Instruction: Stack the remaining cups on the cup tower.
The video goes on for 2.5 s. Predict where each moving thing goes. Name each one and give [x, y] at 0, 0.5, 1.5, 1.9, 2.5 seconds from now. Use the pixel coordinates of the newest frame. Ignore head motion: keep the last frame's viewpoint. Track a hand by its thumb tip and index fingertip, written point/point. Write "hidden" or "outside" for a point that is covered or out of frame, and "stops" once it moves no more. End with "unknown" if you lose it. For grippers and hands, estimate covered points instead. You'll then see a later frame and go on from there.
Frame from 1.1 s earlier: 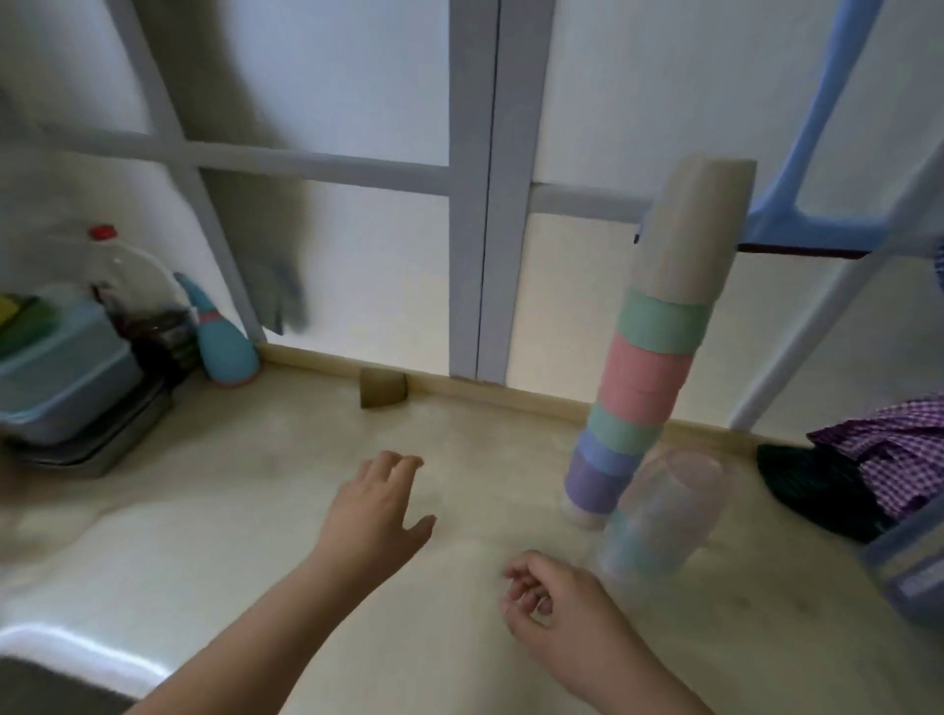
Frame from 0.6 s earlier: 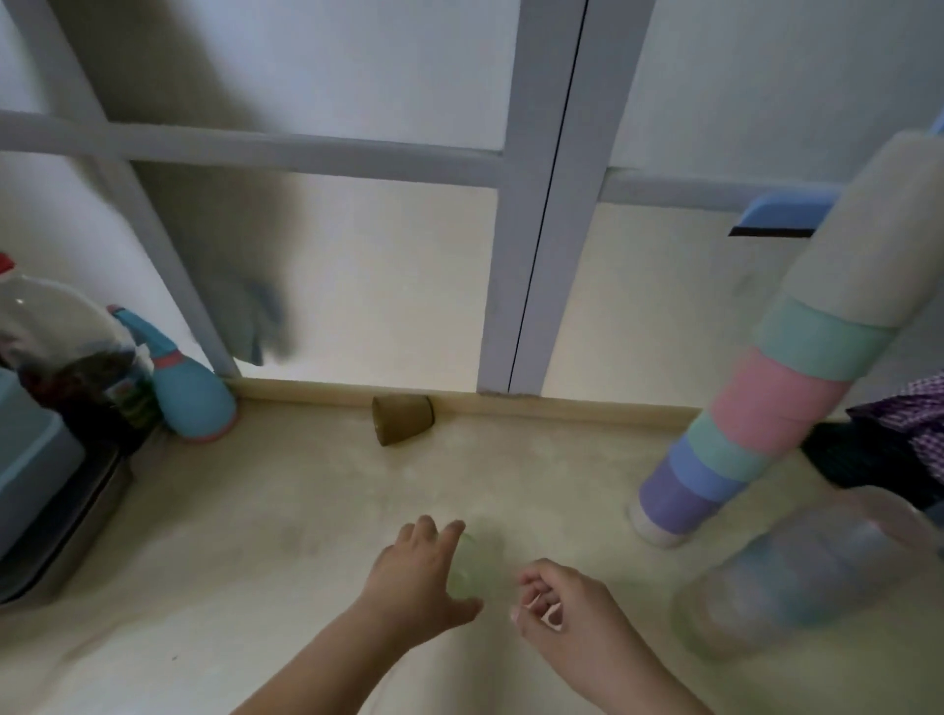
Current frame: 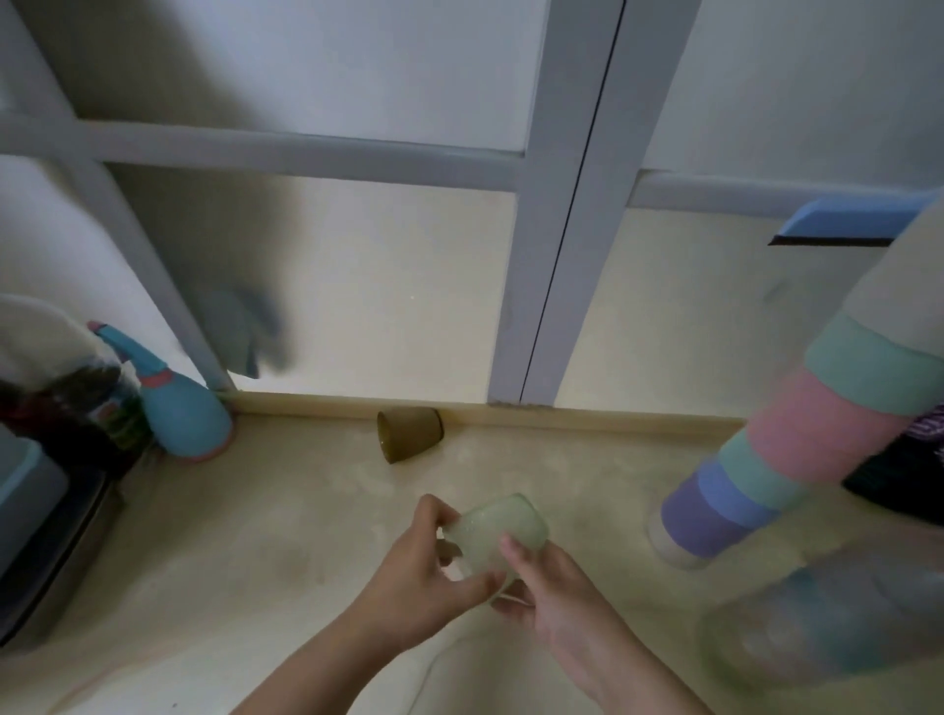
translucent pale green cup: [497, 537] [526, 503] [742, 570] outside outside
brown textured cup: [409, 432] [417, 426] [567, 518] [750, 541] outside
left hand: [503, 572]/[460, 531] [422, 436]/[403, 388] [605, 575]/[574, 496] [866, 655]/[839, 557] outside
right hand: [494, 539]/[482, 540] [506, 521]/[532, 491] [708, 621]/[758, 523] outside outside

